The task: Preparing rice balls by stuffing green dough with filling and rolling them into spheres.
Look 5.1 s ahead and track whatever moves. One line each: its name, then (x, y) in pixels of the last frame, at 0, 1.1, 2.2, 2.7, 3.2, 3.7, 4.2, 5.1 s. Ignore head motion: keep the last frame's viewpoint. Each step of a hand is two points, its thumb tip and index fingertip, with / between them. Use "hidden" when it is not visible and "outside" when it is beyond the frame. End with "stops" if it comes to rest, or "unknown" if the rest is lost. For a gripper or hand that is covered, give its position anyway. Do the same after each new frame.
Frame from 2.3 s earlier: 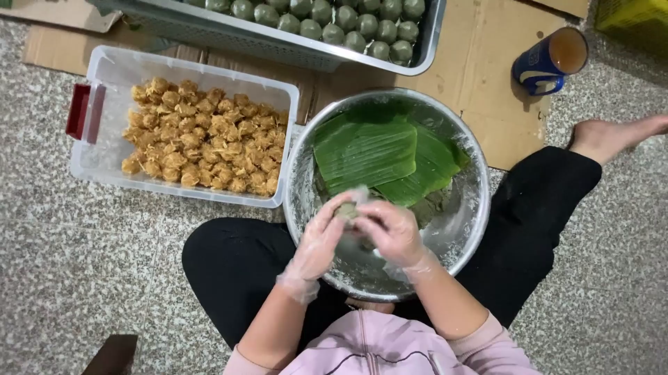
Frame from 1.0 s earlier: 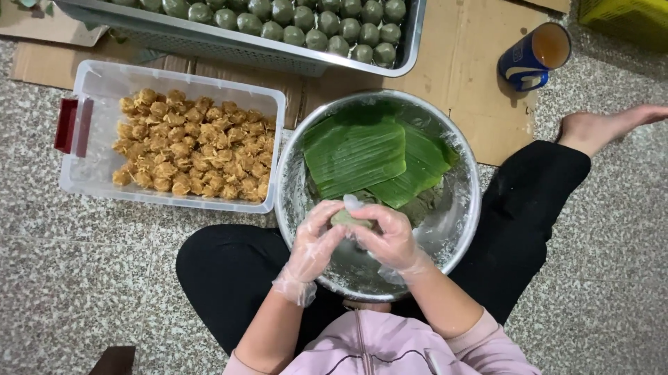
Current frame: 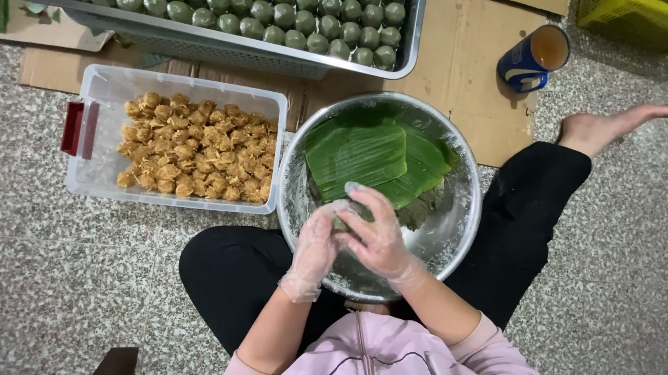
green dough ball: (348, 217) (338, 221) (347, 208) (350, 216) (353, 214) (354, 211) (335, 209) (343, 211)
left hand: (327, 209)/(346, 200) (328, 207)/(347, 205) (329, 199)/(348, 186) (342, 206)/(349, 192) (341, 209)/(348, 196) (330, 201)/(360, 191) (322, 200)/(336, 189) (338, 216)/(340, 193)
right hand: (336, 234)/(337, 210) (357, 242)/(355, 228) (342, 181)/(347, 143) (336, 236)/(337, 195) (342, 218)/(345, 194) (349, 218)/(345, 198) (337, 229)/(336, 192) (348, 217)/(350, 211)

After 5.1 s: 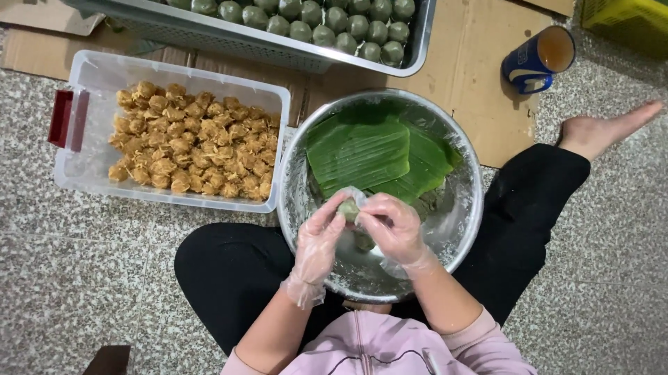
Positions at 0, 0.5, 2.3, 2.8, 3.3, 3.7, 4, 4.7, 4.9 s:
green dough ball: hidden hidden hidden hidden (356, 237) (344, 221) (351, 218) (343, 209) (354, 213)
green dough lump: hidden hidden hidden hidden hidden (379, 221) (372, 228) (359, 245) (359, 245)
left hand: (344, 215)/(345, 191) (334, 207)/(352, 197) (292, 185)/(309, 179) (341, 204)/(343, 199) (366, 228)/(357, 199) (339, 200)/(359, 201) (345, 201)/(358, 199) (343, 201)/(346, 189) (353, 206)/(362, 201)
right hand: (353, 217)/(356, 210) (367, 228)/(368, 219) (306, 100)/(310, 95) (361, 245)/(356, 227) (341, 257)/(346, 248) (367, 235)/(364, 216) (362, 230)/(363, 207) (374, 258)/(375, 250) (355, 222)/(357, 211)

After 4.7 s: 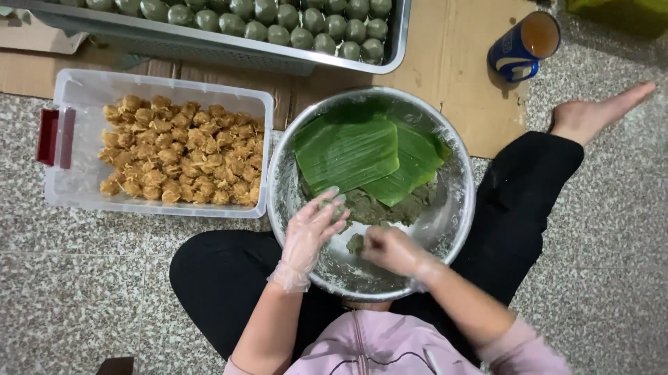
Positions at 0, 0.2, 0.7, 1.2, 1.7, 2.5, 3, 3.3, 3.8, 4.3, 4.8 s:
green dough ball: (334, 211) (345, 214) (340, 218) (338, 219) (324, 205) (327, 208) (305, 198) (327, 204) (337, 207) (333, 210) (339, 214)
orange filling ball: hidden hidden hidden hidden hidden hidden (306, 192) (333, 203) (337, 206) (332, 213) (339, 216)
left hand: (333, 203)/(336, 191) (343, 208)/(353, 202) (342, 219)/(345, 198) (323, 208)/(350, 199) (333, 209)/(327, 189) (338, 207)/(336, 194) (300, 193)/(308, 183) (319, 200)/(327, 185) (332, 209)/(331, 188) (328, 217)/(332, 194) (334, 221)/(332, 202)
right hand: (371, 257)/(371, 249) (347, 223)/(348, 212) (340, 232)/(333, 215) (334, 217)/(328, 202) (288, 163)/(286, 124) (226, 137)/(214, 139) (305, 202)/(293, 187) (330, 216)/(329, 203) (331, 212)/(332, 191) (328, 225)/(329, 184) (336, 226)/(335, 191)

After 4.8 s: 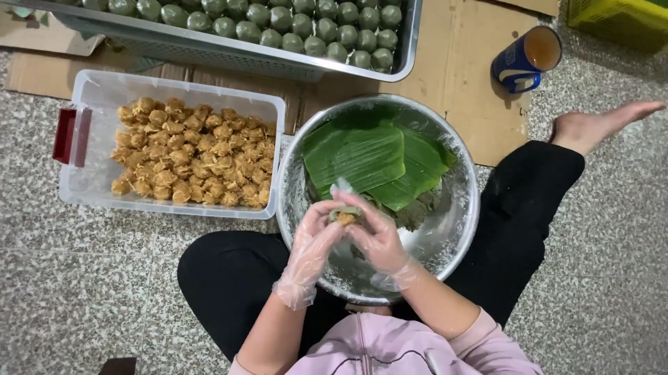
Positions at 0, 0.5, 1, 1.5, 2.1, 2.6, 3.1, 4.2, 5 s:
green dough ball: (345, 217) (331, 208) (333, 214) (335, 227) (338, 230) (345, 220) (343, 224) hidden (348, 220)
left hand: (341, 224)/(338, 205) (333, 214)/(327, 190) (338, 214)/(338, 194) (316, 210)/(341, 197) (315, 229)/(342, 209) (339, 230)/(341, 200) (341, 225)/(349, 210) (338, 221)/(338, 212) (333, 224)/(339, 203)
right hand: (342, 229)/(342, 194) (333, 228)/(336, 196) (331, 223)/(327, 199) (336, 239)/(333, 222) (328, 250)/(330, 218) (342, 238)/(346, 207) (345, 231)/(341, 222) (340, 234)/(337, 222) (339, 235)/(340, 210)

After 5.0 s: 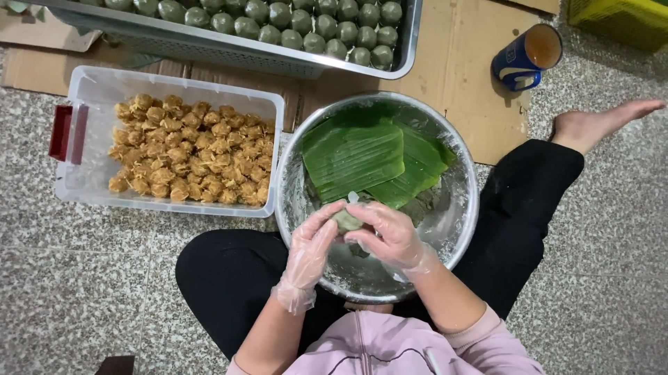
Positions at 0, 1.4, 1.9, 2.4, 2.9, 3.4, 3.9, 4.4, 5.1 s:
green dough ball: (349, 219) hidden hidden (339, 210) (337, 208) (319, 217) (259, 216) hidden hidden
left hand: (333, 223)/(339, 202) (329, 211)/(350, 188) (300, 193)/(322, 168) (324, 199)/(336, 191) (329, 202)/(340, 185) (282, 190)/(318, 174) (217, 200)/(253, 171) (242, 200)/(271, 181) (251, 200)/(273, 189)
right hand: (339, 234)/(340, 208) (314, 227)/(311, 182) (293, 255)/(283, 209) (326, 206)/(337, 152) (334, 213)/(329, 191) (310, 231)/(310, 189) (251, 226)/(242, 211) (196, 42)/(214, 42) (332, 235)/(325, 218)

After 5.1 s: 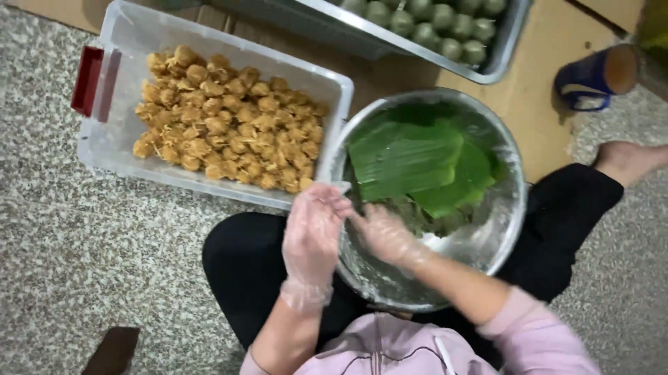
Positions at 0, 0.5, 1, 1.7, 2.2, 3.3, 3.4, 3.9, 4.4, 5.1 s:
green dough lump: hidden hidden (385, 244) (383, 243) (386, 246) hidden hidden hidden (420, 254) (441, 242)
left hand: (301, 199)/(327, 190) (322, 198)/(343, 192) (368, 201)/(373, 201) (384, 211)/(380, 206) (389, 220)/(383, 223) (407, 242)/(418, 214) (418, 248)/(421, 217) (398, 221)/(393, 214) (426, 256)/(409, 252) (413, 224)/(403, 216)
right hand: (358, 233)/(352, 214) (376, 238)/(376, 235) (397, 249)/(391, 235) (404, 231)/(382, 220) (390, 259)/(389, 237) (396, 253)/(398, 234) (386, 267)/(406, 218) (363, 255)/(366, 241) (399, 260)/(406, 244) (431, 247)/(431, 234)

